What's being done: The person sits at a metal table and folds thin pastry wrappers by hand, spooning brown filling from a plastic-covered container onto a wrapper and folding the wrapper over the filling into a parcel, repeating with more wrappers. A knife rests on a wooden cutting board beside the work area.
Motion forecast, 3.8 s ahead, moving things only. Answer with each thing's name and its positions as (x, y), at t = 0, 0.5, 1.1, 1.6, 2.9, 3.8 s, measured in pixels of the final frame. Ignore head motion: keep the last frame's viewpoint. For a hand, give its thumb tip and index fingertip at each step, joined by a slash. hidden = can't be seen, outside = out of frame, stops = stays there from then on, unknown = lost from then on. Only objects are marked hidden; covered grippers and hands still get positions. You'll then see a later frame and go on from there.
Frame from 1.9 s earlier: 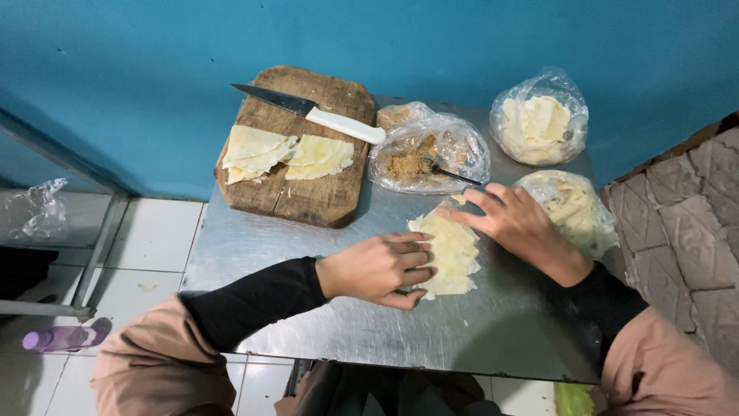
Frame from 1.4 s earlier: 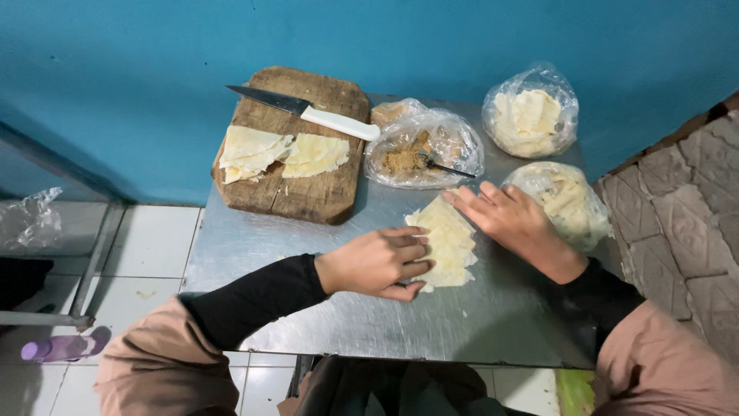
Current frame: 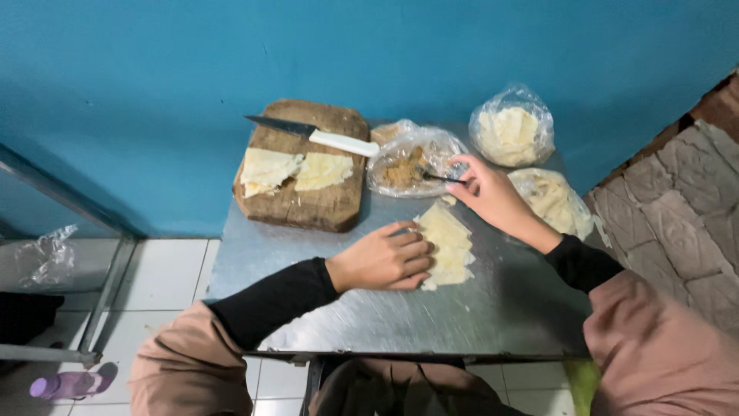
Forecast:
small metal spoon with dark handle: (441, 178) (423, 154) (433, 166) (442, 167) (464, 261) (460, 269)
right hand: (449, 188)/(451, 161) (440, 176)/(424, 160) (451, 166)/(443, 163) (466, 162)/(452, 164) (492, 273)/(480, 263) (481, 298)/(470, 282)

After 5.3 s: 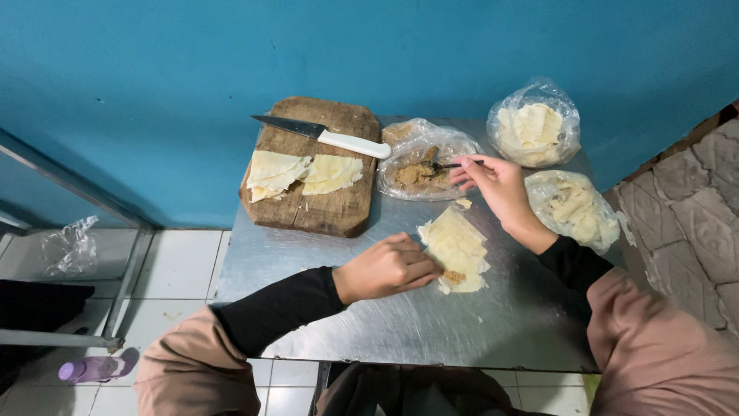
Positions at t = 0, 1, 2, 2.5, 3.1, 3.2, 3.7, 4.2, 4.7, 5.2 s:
small metal spoon with dark handle: (448, 166) (477, 265) (450, 180) stops
left hand: (432, 281)/(436, 269) (432, 277)/(429, 268) (422, 276)/(439, 270) (424, 278)/(445, 271) (437, 287)/(446, 272) (437, 287)/(448, 272) (437, 287)/(444, 272) (434, 286)/(451, 269) (433, 296)/(447, 271) (443, 301)/(439, 273)
right hand: (468, 162)/(455, 161) (506, 274)/(491, 266) (457, 199)/(458, 167) (489, 295)/(480, 278) (481, 282)/(474, 270) (476, 280)/(470, 266) (474, 285)/(465, 273) (475, 288)/(462, 276) (483, 302)/(465, 288) (466, 284)/(468, 275)

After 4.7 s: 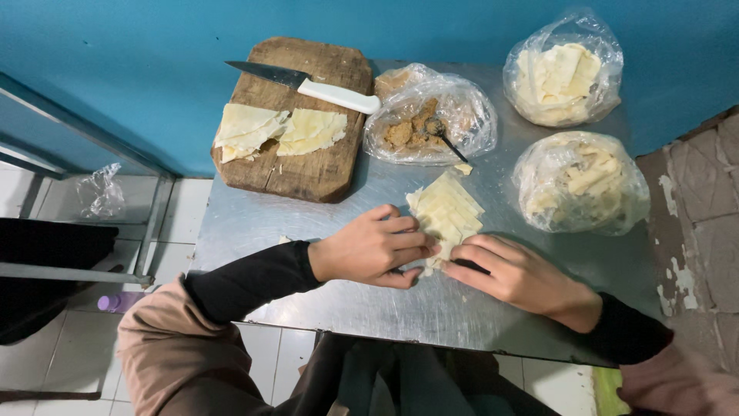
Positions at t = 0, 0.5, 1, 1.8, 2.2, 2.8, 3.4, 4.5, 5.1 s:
thin pale pastry wrapper: (438, 248) (439, 243) (439, 236) (440, 236) (441, 232) (442, 233) (444, 228) (440, 220) (444, 215)
left hand: (416, 272)/(434, 246) (426, 277)/(425, 247) (431, 253)/(432, 233) (431, 249)/(426, 237) (431, 245)/(418, 238) (432, 242)/(433, 230) (435, 237)/(430, 224) (434, 233)/(440, 212) (424, 243)/(428, 230)
right hand: (469, 282)/(450, 266) (452, 262)/(455, 252) (452, 259)/(452, 246) (456, 251)/(455, 240) (455, 244)/(453, 235) (453, 257)/(449, 238) (454, 241)/(452, 230) (458, 236)/(449, 220) (457, 227)/(450, 208)

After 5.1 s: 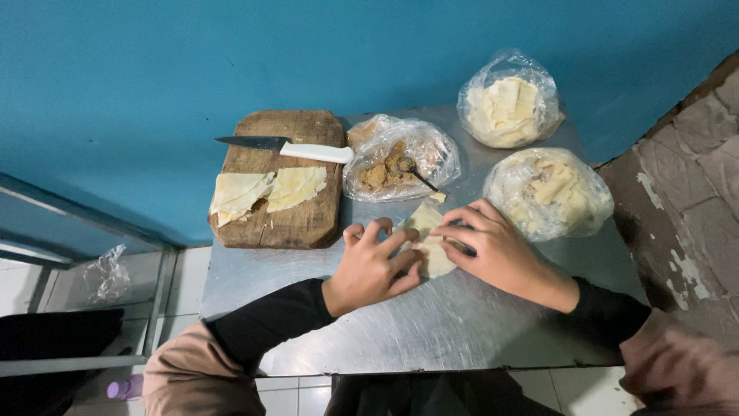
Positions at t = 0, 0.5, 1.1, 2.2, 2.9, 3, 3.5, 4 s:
small metal spoon with dark handle: (419, 177) (419, 177) (419, 177) (419, 177) (419, 177) (419, 177) (419, 177) (412, 149)
thin pale pastry wrapper: (430, 240) (430, 226) (437, 207) (495, 345) hidden hidden hidden hidden
left hand: (417, 269)/(418, 257) (420, 271)/(418, 256) (418, 271)/(419, 259) (392, 247)/(394, 227) (391, 269)/(404, 246) (393, 271)/(412, 255) (413, 267)/(415, 251) (413, 269)/(416, 252)
right hand: (444, 250)/(435, 233) (437, 228)/(435, 219) (436, 215)/(436, 205) (485, 323)/(477, 324) (524, 405)/(532, 411) outside (452, 218)/(446, 184) (428, 157)/(420, 146)

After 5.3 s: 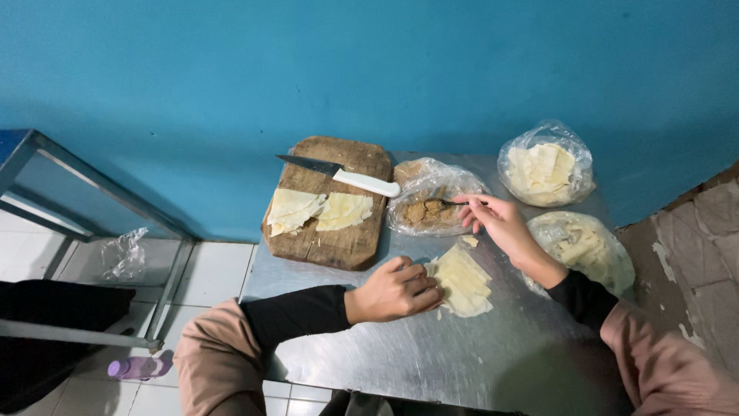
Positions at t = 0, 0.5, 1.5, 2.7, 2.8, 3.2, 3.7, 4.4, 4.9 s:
small metal spoon with dark handle: (454, 203) (459, 202) (472, 288) (472, 298) (480, 287) (463, 212) (464, 219) stops
left hand: (437, 303)/(436, 291) (433, 299)/(432, 290) (440, 293)/(426, 286) (437, 297)/(428, 287) (437, 298)/(430, 286) (438, 297)/(436, 287) (435, 299)/(449, 287) (438, 322)/(441, 295) (438, 322)/(444, 296)
right hand: (472, 201)/(454, 202) (477, 195)/(459, 200) (502, 293)/(483, 287) (503, 324)/(486, 306) (508, 312)/(493, 295) (474, 225)/(465, 205) (486, 310)/(486, 285) (481, 308)/(483, 299) (471, 310)/(468, 289)

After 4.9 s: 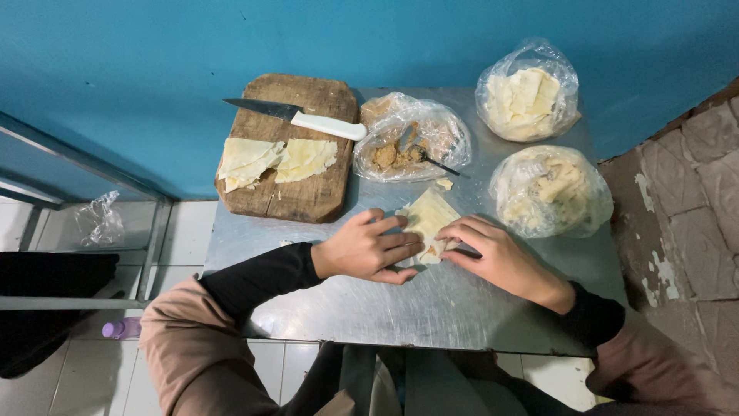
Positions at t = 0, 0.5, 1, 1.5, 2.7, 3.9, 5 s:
left hand: (413, 271)/(418, 244) (414, 270)/(419, 243) (414, 267)/(426, 239) (412, 262)/(422, 244) (421, 251)/(424, 242) (419, 245)/(412, 237) (420, 240)/(414, 227)
right hand: (445, 257)/(442, 236) (450, 259)/(441, 247) (451, 259)/(438, 248) (459, 265)/(441, 252) (447, 254)/(443, 244) (444, 245)/(445, 237) (444, 242)/(447, 233)

